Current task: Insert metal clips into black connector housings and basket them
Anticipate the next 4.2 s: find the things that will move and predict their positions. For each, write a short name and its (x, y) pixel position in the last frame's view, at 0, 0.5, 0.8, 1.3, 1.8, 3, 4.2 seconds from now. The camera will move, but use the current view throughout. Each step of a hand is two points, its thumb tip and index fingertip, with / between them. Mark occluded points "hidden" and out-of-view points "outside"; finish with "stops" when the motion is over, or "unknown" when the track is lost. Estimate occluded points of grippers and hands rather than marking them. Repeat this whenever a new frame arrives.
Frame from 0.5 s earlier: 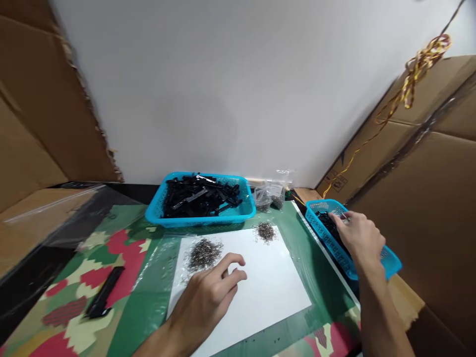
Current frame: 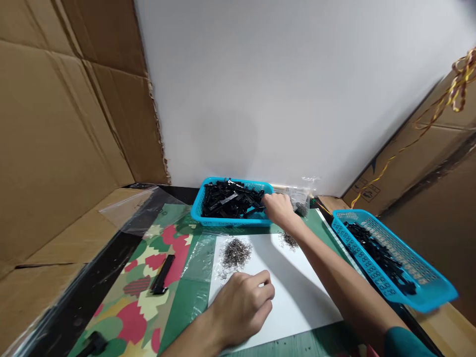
black connector housing: hidden (268, 202) (262, 234) (237, 227) (266, 241) (272, 272) (262, 268)
thin metal clip: hidden hidden hidden hidden hidden (287, 248) (273, 265)
left hand: (263, 295)/(265, 305) (262, 271)/(274, 276) (264, 245)/(270, 249) (252, 233)/(249, 222) (265, 247)/(266, 266) (274, 257)/(275, 268) (262, 270)/(269, 273)
right hand: (263, 208)/(265, 203) (269, 208)/(269, 208) (270, 244)/(270, 246) (284, 249)/(276, 244) (288, 242)/(284, 242) (278, 251)/(280, 258) (275, 269)/(269, 264)

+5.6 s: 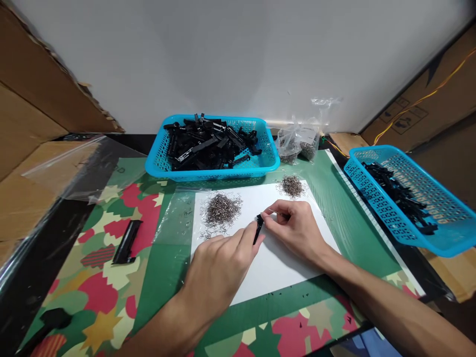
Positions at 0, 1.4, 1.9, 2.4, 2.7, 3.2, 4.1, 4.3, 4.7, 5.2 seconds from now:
black connector housing: (258, 228) (260, 228) (263, 230) (263, 229) (261, 229) (280, 257) (226, 203) (234, 203) (239, 202) (241, 202)
thin metal clip: hidden hidden hidden hidden hidden hidden (265, 193) (272, 199) (264, 235) (266, 231)
left hand: (260, 235)/(256, 225) (260, 238)/(258, 225) (263, 243)/(262, 226) (263, 241)/(263, 223) (261, 239)/(263, 221) (272, 277)/(290, 264) (233, 224)/(245, 218) (245, 222)/(249, 217) (243, 221)/(252, 219) (244, 219)/(253, 219)
right hand: (265, 215)/(265, 221) (277, 204)/(266, 203) (267, 203)/(272, 213) (266, 208)/(270, 218) (264, 208)/(271, 217) (252, 192)/(248, 197) (254, 196)/(257, 205) (260, 204)/(266, 211) (264, 237)/(269, 236) (269, 242)/(268, 245)

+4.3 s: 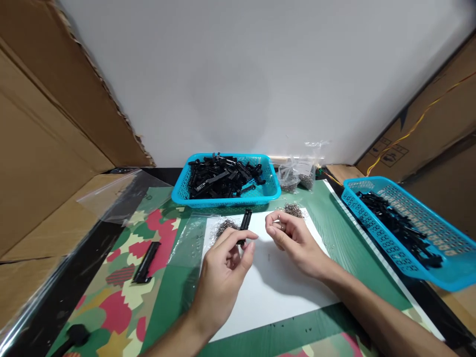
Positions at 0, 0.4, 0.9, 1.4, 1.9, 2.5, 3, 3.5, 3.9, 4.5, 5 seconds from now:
black connector housing: (244, 226) (248, 226) (250, 226) (271, 241) (256, 232) (250, 228) (259, 235) (260, 238) (261, 238) (271, 241) (269, 242)
thin metal clip: (276, 223) (270, 259) (272, 255) (277, 259) (270, 247) (267, 242) (265, 250) (262, 256) (278, 263) (284, 264) hidden
left hand: (252, 244)/(256, 240) (251, 243)/(259, 242) (252, 242)/(260, 242) (274, 255)/(274, 268) (267, 246)/(267, 256) (258, 247)/(264, 245) (252, 251)/(250, 226) (252, 260)/(260, 233) (251, 252)/(252, 248) (256, 244)/(258, 243) (259, 256)/(262, 247)
right hand: (266, 227)/(271, 234) (270, 261)/(274, 261) (275, 267)/(274, 270) (277, 265)/(276, 268) (272, 249)/(270, 247) (272, 246)/(270, 247) (271, 258)/(266, 262) (270, 264)/(265, 269) (273, 258)/(262, 259) (285, 244)/(269, 252) (275, 254)/(271, 240)

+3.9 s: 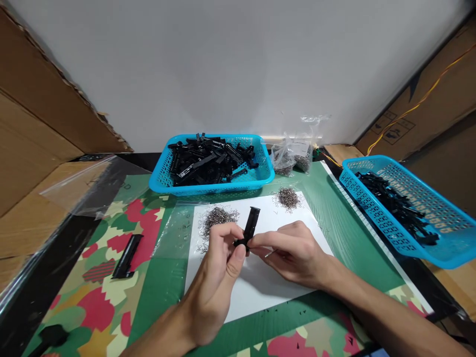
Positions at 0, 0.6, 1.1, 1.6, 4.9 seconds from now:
black connector housing: (250, 228) (261, 230) (259, 231) (260, 235) (317, 148)
left hand: (237, 244)/(239, 239) (243, 235)/(246, 233) (248, 247)/(252, 237) (252, 245)/(254, 242) unknown
right hand: (263, 248)/(250, 250) (276, 233)/(259, 242) (265, 243)/(261, 229) (274, 221)/(260, 224) (305, 147)/(309, 154)

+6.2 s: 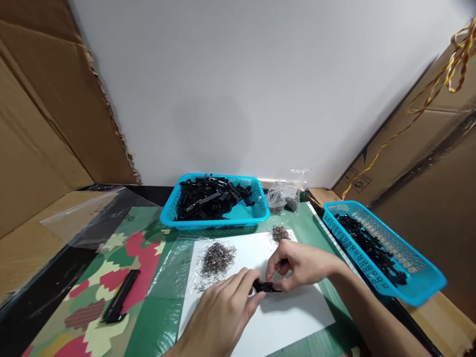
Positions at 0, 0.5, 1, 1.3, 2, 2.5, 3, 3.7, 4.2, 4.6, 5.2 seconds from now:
black connector housing: (266, 287) (261, 278) (258, 274) stops
thin metal clip: hidden hidden hidden hidden hidden hidden (278, 244) (273, 245) (270, 251) (266, 255) (267, 263)
left hand: (258, 290)/(261, 287) (256, 284)/(261, 270) (255, 281)/(258, 273) (254, 279)/(257, 272) (257, 278)/(260, 275) (256, 281)/(260, 268) (256, 283)/(261, 268) (257, 281)/(261, 269) (259, 286)/(263, 273) stops
right hand: (280, 285)/(268, 286) (276, 244)/(268, 244) (274, 245)/(270, 248) (276, 247)/(277, 248) (280, 246)/(274, 247) (277, 248)/(275, 244) (278, 247)/(279, 247) (263, 259)/(265, 263) (260, 261)/(262, 265) (262, 260)/(263, 269) (270, 268)/(267, 266)

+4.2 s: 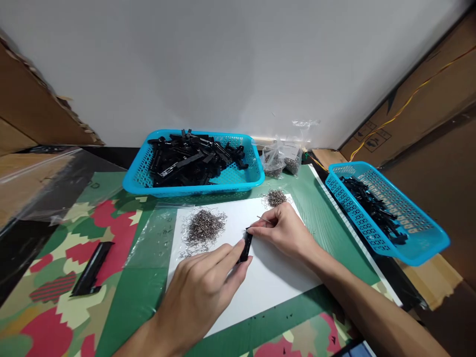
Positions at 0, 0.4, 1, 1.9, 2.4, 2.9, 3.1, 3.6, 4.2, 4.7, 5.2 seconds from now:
black connector housing: (246, 246) (246, 244) (246, 243) (245, 239) (244, 236) (240, 238) (241, 235) (252, 243) (253, 244) (251, 244) (249, 241)
thin metal clip: (260, 219) (255, 224) (257, 232) (258, 225) (259, 223) (257, 225) (256, 226) (264, 224) (264, 237) (261, 230) (260, 226)
left hand: (245, 258)/(250, 244) (244, 257)/(248, 244) (243, 257)/(249, 244) (242, 255)/(246, 237) (239, 254)/(244, 234) (241, 251)/(244, 235) (240, 251)/(245, 234) (248, 259)/(255, 240) (249, 261)/(256, 242) (247, 259)/(255, 239) (243, 252)/(252, 237)
right hand: (248, 231)/(251, 234) (250, 230)/(252, 238) (259, 237)/(257, 235) (253, 233)/(255, 232) (257, 228)/(257, 228) (263, 231)/(259, 236) (260, 229)/(258, 235) (267, 235)/(267, 240) (268, 236)/(269, 241) (264, 233)/(268, 243) (259, 230)/(268, 238)

